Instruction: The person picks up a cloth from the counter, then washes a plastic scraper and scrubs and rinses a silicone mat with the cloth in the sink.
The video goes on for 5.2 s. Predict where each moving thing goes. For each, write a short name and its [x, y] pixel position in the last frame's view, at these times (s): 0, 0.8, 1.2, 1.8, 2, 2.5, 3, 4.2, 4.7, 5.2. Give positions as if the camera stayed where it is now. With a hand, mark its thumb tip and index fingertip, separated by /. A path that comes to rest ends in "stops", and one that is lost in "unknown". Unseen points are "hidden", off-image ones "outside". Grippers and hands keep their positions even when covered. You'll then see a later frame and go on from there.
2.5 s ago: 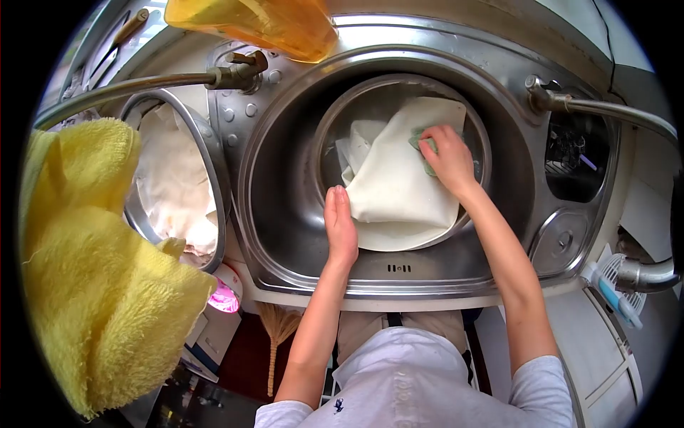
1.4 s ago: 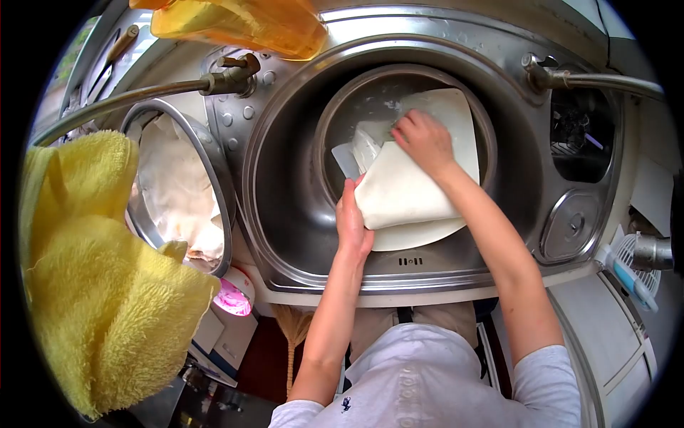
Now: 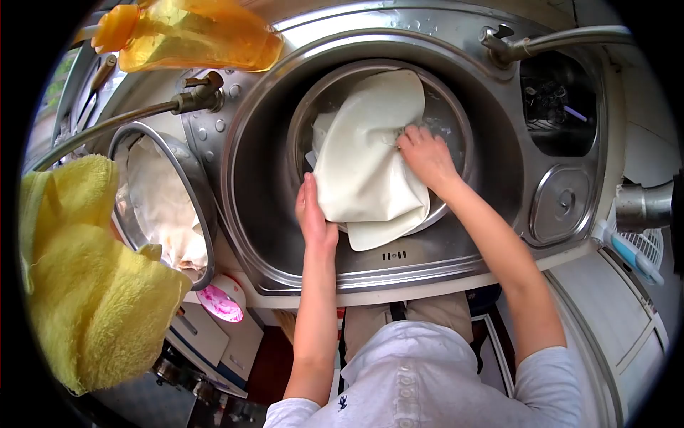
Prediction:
cream silicone mat with cat print: [371, 163] [372, 169] [376, 162] [352, 154] [371, 157] [368, 155] [351, 175] [426, 143] [437, 153] [369, 179]
small green cloth: [404, 139] [392, 121] [435, 165] [343, 218] [342, 232] [357, 115] [422, 177] [566, 158] [567, 157] [366, 137]
left hand: [309, 176]/[319, 167] [334, 193]/[326, 185] [329, 210]/[305, 190] [355, 174]/[369, 163] [331, 161]/[356, 146] [342, 170]/[349, 153] [285, 198]/[296, 182] [328, 190]/[314, 187] [454, 218]/[451, 168] [317, 193]/[297, 172]
right hand: [407, 151]/[408, 145] [404, 131]/[401, 116] [422, 161]/[430, 132] [344, 234]/[325, 191] [335, 249]/[322, 209] [351, 140]/[352, 118] [391, 180]/[381, 160] [550, 165]/[556, 165] [562, 169]/[535, 134] [367, 149]/[360, 128]

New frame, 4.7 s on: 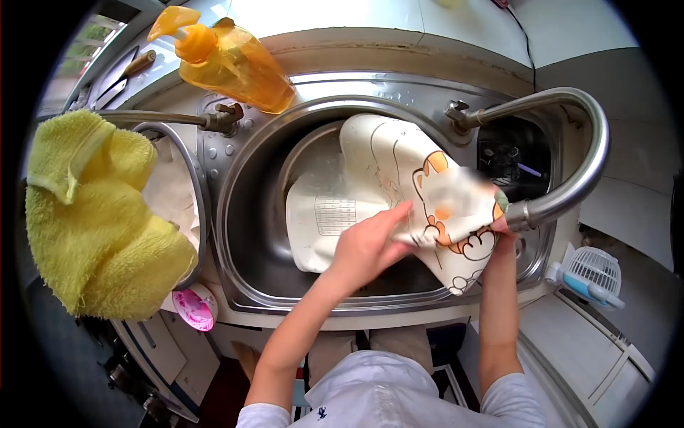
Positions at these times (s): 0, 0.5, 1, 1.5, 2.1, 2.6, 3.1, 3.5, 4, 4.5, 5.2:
cream silicone mat with cat print: [398, 198] [343, 218] [342, 219] [347, 209] [337, 213] [336, 221] [343, 217] [329, 239] [335, 215] [325, 225] [326, 214]
small green cloth: [501, 200] [345, 184] [346, 175] [319, 201] [355, 212] [392, 180] [309, 209] [308, 220] [306, 232] [360, 206] hidden
left hand: [407, 249]/[407, 210] [300, 222]/[285, 204] [299, 231]/[299, 207] [298, 234]/[297, 221] [287, 228]/[273, 200] [312, 230]/[309, 236] [285, 231]/[300, 232] [287, 237]/[301, 238] [268, 233]/[298, 232] [284, 233]/[292, 231] [265, 221]/[276, 216]
right hand: [495, 210]/[477, 185] [344, 193]/[341, 176] [348, 183]/[347, 167] [327, 201]/[323, 190] [363, 220]/[366, 209] [393, 184]/[395, 180] [302, 222]/[305, 208] [343, 187]/[342, 181] [291, 261]/[289, 248] [363, 194]/[364, 185] [358, 236]/[360, 232]

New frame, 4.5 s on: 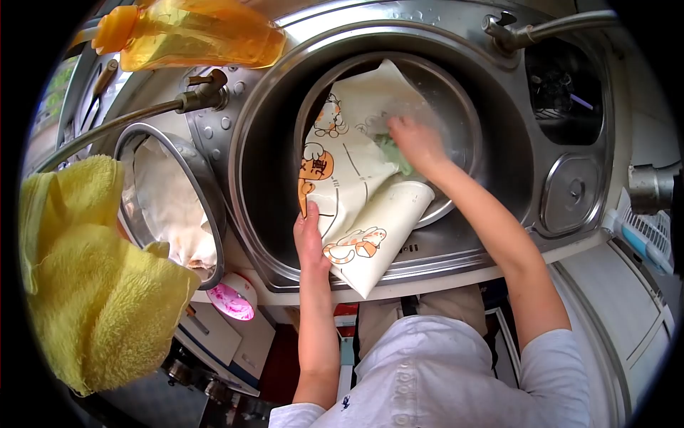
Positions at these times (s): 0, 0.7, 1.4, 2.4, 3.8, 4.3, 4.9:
cream silicone mat with cat print: [358, 182] [357, 169] [489, 212] [479, 176] [417, 152] [442, 170] [437, 206]
metal faucet handle: [497, 22] [497, 22] outside [493, 25] stops
left hand: [311, 201]/[321, 196] [285, 193]/[298, 183] [522, 226]/[490, 216] [482, 192]/[417, 142] [488, 188]/[453, 160] [384, 104]/[379, 129] [485, 226]/[426, 116]
right hand: [397, 138]/[396, 128] [399, 187]/[400, 182] [485, 4]/outside [515, 146]/[510, 104] [487, 116]/[485, 83] [534, 97]/[517, 77] [540, 116]/[505, 108]

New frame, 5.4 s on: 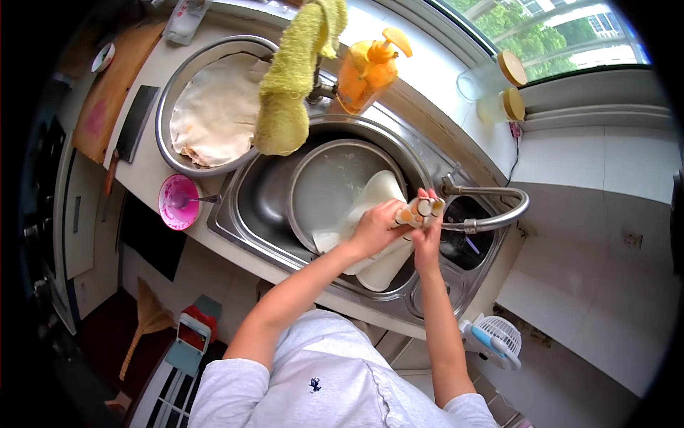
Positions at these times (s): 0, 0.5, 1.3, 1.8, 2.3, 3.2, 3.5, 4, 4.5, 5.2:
cream silicone mat with cat print: [385, 227] [385, 209] [415, 195] [404, 191] [347, 189] [357, 224] [353, 216] [402, 222] [422, 201] [408, 227]
left hand: [412, 230]/[408, 212] [426, 254]/[426, 214] [412, 229]/[406, 192] [410, 229]/[408, 201] [344, 209]/[347, 199] [365, 231]/[373, 221] [359, 219]/[364, 206] [393, 224]/[395, 213] [409, 233]/[412, 204] [399, 250]/[403, 222]
right hand: [416, 226]/[429, 194] [418, 233]/[425, 215] [392, 247]/[425, 207] [403, 223]/[408, 210] [432, 229]/[409, 227] [402, 205]/[400, 202] [405, 197]/[398, 194] [422, 236]/[426, 212] [427, 218]/[424, 209] [449, 170]/[453, 165]

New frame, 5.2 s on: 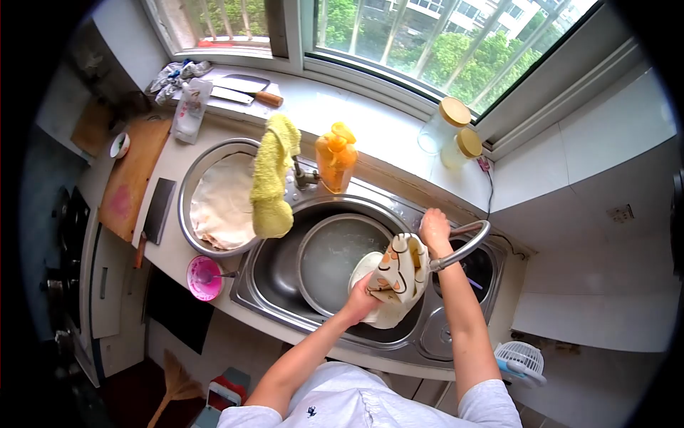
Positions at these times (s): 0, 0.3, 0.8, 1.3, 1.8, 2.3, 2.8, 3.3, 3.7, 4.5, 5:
cream silicone mat with cat print: [393, 278] [378, 280] [351, 299] [357, 314] [368, 316] [367, 327] [360, 314] [367, 321] [340, 297] [397, 304] [377, 274]
left hand: [389, 299]/[388, 275] [373, 296]/[373, 274] [356, 314]/[359, 285] [323, 321]/[305, 259] [327, 313]/[319, 265] [376, 348]/[379, 329] [369, 331]/[372, 327] [379, 350]/[377, 268] [390, 302]/[377, 287] [366, 347]/[369, 279] [374, 308]/[372, 280]
right hand: [428, 221]/[431, 216] [422, 258]/[427, 243] [391, 285]/[388, 273] [437, 300]/[427, 288] [435, 289]/[433, 273] [436, 295]/[427, 282] [424, 298]/[417, 287] [399, 305]/[400, 299] [383, 351]/[444, 307] [412, 301]/[416, 280] [359, 309]/[404, 276]

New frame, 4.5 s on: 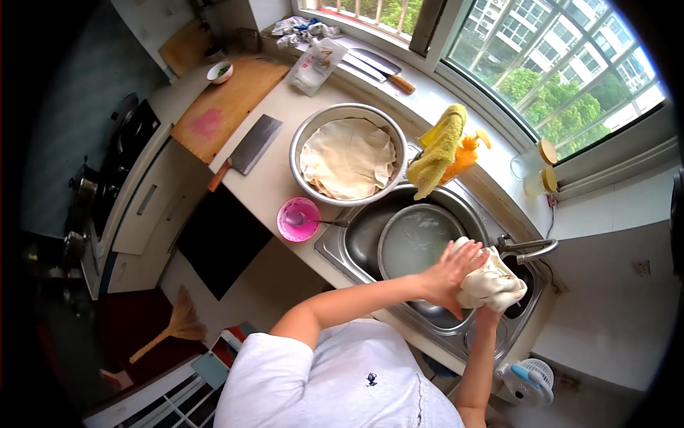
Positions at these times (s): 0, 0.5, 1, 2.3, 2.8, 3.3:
cream silicone mat with cat print: [489, 280] [488, 250] [494, 223] [437, 221] [452, 236] [448, 221]
left hand: [457, 312]/[482, 252] [473, 279]/[479, 255] [501, 287]/[503, 258] [464, 250]/[454, 228] [461, 260]/[453, 242] [448, 242]/[447, 223]
right hand: [499, 281]/[501, 268] [472, 273]/[508, 256] [450, 284]/[472, 258] [466, 299]/[485, 272] [469, 317]/[476, 302] [447, 319]/[465, 307]

